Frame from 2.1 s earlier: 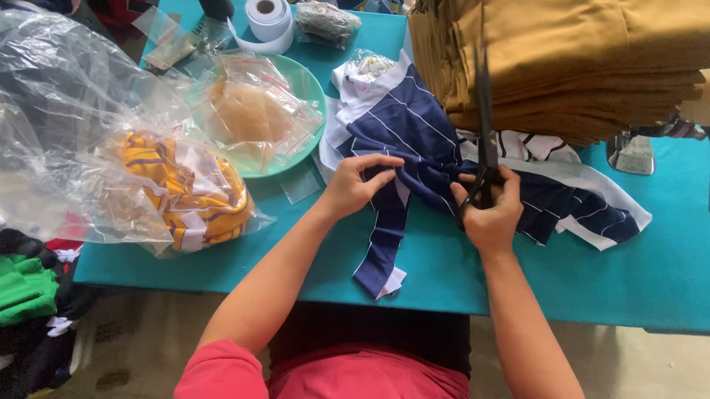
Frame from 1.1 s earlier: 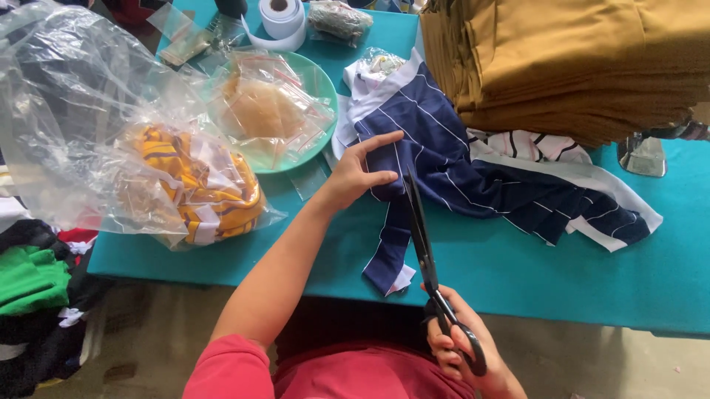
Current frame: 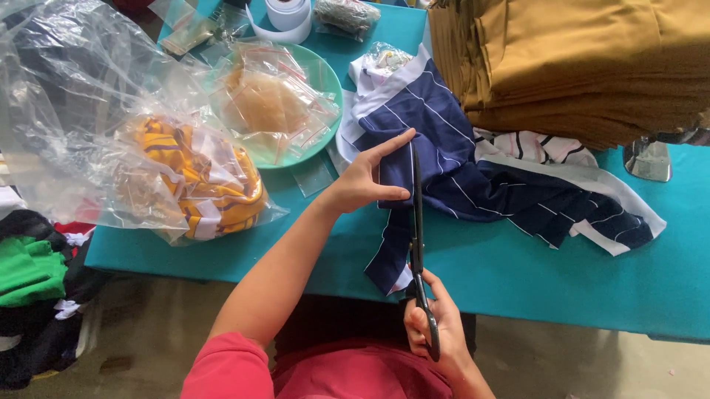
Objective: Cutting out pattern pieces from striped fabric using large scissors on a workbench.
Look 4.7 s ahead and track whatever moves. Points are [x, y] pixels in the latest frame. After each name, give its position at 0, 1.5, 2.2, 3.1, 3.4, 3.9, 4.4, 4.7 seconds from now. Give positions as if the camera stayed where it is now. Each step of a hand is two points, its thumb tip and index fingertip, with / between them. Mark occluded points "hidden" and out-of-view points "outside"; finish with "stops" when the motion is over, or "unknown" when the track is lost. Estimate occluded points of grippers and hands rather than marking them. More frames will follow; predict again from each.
left hand: [411, 195]/[414, 133] [410, 195]/[411, 129] [406, 187]/[410, 132] [407, 194]/[408, 127] [404, 170]/[410, 134] [407, 195]/[408, 126] [406, 187]/[411, 127] [402, 171]/[409, 132]
right hand: [413, 311]/[411, 267] [406, 307]/[410, 264] [416, 313]/[406, 263] [398, 304]/[411, 259] [406, 309]/[412, 262] [409, 311]/[406, 259] [402, 307]/[410, 259] [404, 313]/[409, 263]

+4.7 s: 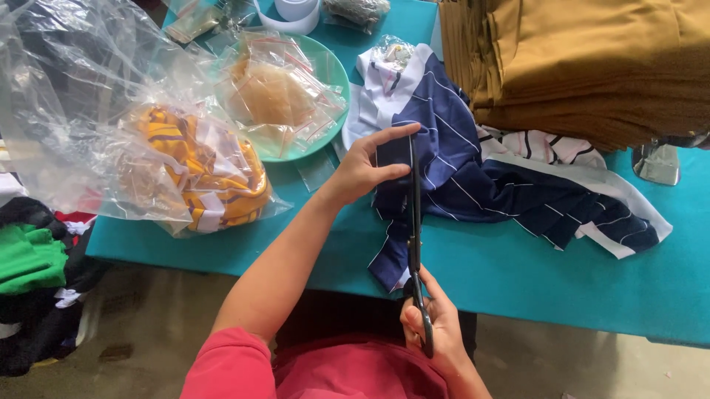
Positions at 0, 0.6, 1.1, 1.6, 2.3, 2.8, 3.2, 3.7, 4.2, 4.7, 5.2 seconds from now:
left hand: [409, 168]/[418, 128] [413, 190]/[416, 121] [408, 163]/[419, 127] [415, 186]/[423, 131] [409, 167]/[420, 133] [413, 190]/[419, 129] [413, 192]/[417, 125] [411, 161]/[420, 131] [415, 182]/[415, 121] [415, 182]/[413, 119] [404, 146]/[402, 140]
right hand: [408, 311]/[413, 260] [409, 301]/[411, 254] [404, 305]/[413, 259] [411, 306]/[412, 257] [409, 303]/[413, 259] [412, 306]/[411, 257] [408, 300]/[413, 257] [408, 299]/[413, 258] [405, 298]/[411, 253] stops

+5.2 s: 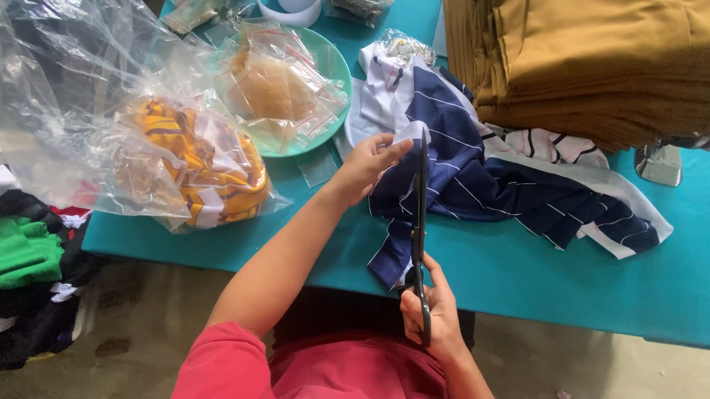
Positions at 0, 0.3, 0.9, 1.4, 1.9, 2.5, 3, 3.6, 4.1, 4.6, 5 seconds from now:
large black scissors: [419, 241] [416, 241] [417, 228] [415, 221] [416, 219] [416, 213] [416, 205] [467, 176] [488, 174] stops
left hand: [408, 144]/[405, 137] [408, 143]/[417, 137] [403, 138]/[418, 150] [401, 137]/[414, 156] [401, 140]/[403, 159] [402, 144]/[418, 156] [407, 144]/[414, 157] [403, 128]/[406, 147] [411, 158]/[396, 125] [401, 138]/[412, 119] [364, 111]/[370, 82]
right hand: [404, 292]/[416, 251] [403, 291]/[412, 250] [405, 288]/[409, 239] [403, 278]/[405, 231] [400, 278]/[407, 231] [397, 268]/[407, 226] [399, 259]/[411, 219] [458, 231]/[482, 185] [475, 204]/[493, 167] [392, 217]/[394, 213] [374, 259]/[377, 234]

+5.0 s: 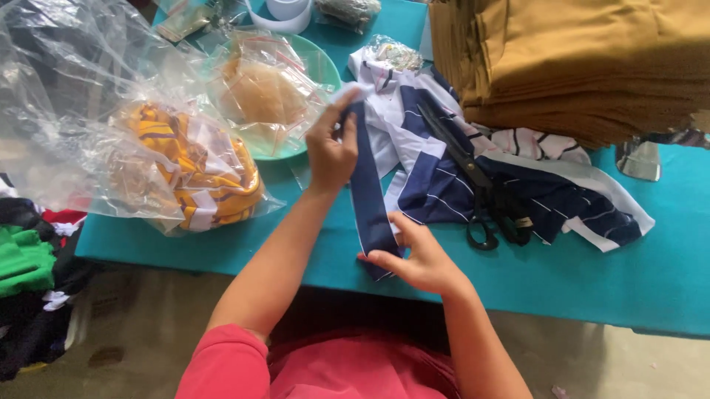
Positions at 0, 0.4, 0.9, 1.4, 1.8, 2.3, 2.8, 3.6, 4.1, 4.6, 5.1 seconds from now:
navy fabric strip with white ends: [369, 194] [423, 245] [455, 227] [411, 245] [456, 267] [455, 266] [441, 287] [423, 275] [418, 273] [405, 254] [395, 53]
left hand: [351, 115]/[355, 87] [437, 205]/[427, 192] [423, 262]/[426, 265] [419, 204]/[444, 203] [473, 241]/[500, 239] [433, 282]/[459, 210] [402, 244]/[442, 273] [421, 274]/[424, 246] [420, 292]/[427, 274] [367, 223]/[366, 200] [360, 219]/[362, 208]
right hand: [365, 258]/[367, 234] [428, 263]/[414, 237] [486, 239]/[466, 212] [475, 283]/[486, 241] [421, 294]/[406, 279] [496, 253]/[446, 232] [445, 288]/[441, 273] [402, 354]/[387, 320] [435, 288]/[401, 254] [403, 268]/[409, 269] [416, 85]/[399, 76]

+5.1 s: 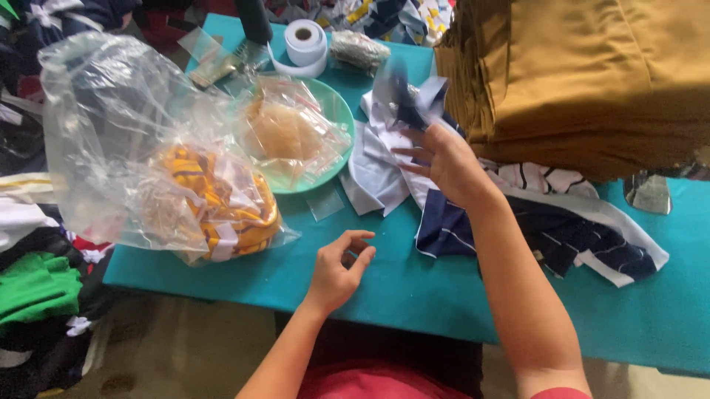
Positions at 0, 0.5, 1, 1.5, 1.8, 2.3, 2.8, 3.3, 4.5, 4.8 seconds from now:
large black scissors: [481, 208] [481, 208] [481, 208] [481, 208] [481, 208] [482, 205] [538, 209] [570, 194] [558, 337] [585, 301]
navy pinstriped fabric panel: [455, 222] [455, 222] [455, 222] [522, 218] [532, 218] [500, 219] [500, 229] [494, 222] [518, 191] [516, 191]
left hand: [371, 248]/[373, 238] [376, 252]/[379, 251] [398, 250]/[399, 248] [448, 230]/[452, 208] [448, 212]/[448, 209] [446, 207]/[445, 202] [444, 208]/[444, 202] [436, 200]/[438, 196] [464, 73]/[469, 13] [475, 275]/[464, 269]
right hand: [425, 126]/[409, 117] [434, 230]/[432, 214] [509, 269]/[520, 254] [513, 265]/[530, 247] [489, 247]/[508, 224] [483, 235]/[504, 209] [534, 229]/[539, 214] [552, 204]/[564, 192] [527, 332]/[540, 315] [560, 293]/[591, 273]

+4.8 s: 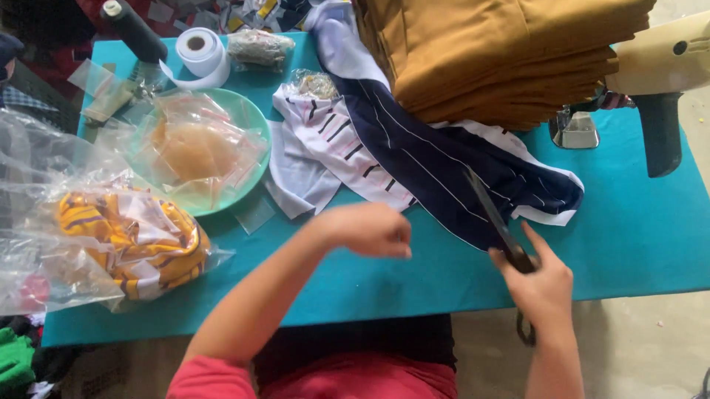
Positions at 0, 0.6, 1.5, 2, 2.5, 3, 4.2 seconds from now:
large black scissors: [517, 255] [445, 296] [445, 286] [448, 298] [440, 305] [441, 271] [429, 210]
navy pinstriped fabric panel: [433, 161] [427, 192] [380, 214] [379, 196] [339, 203] [359, 180] [353, 164]
left hand: [408, 254]/[401, 249] [404, 253]/[418, 259] [329, 169]/[333, 175] [316, 117]/[313, 116] [313, 89]/[306, 73] [340, 163]/[320, 164] [332, 258]/[351, 247]
right hand: [492, 252]/[522, 225] [416, 299]/[424, 296] [437, 288]/[444, 287] [443, 303]/[447, 300] [431, 310]/[435, 305] [431, 278]/[440, 289] [426, 219]/[440, 207]

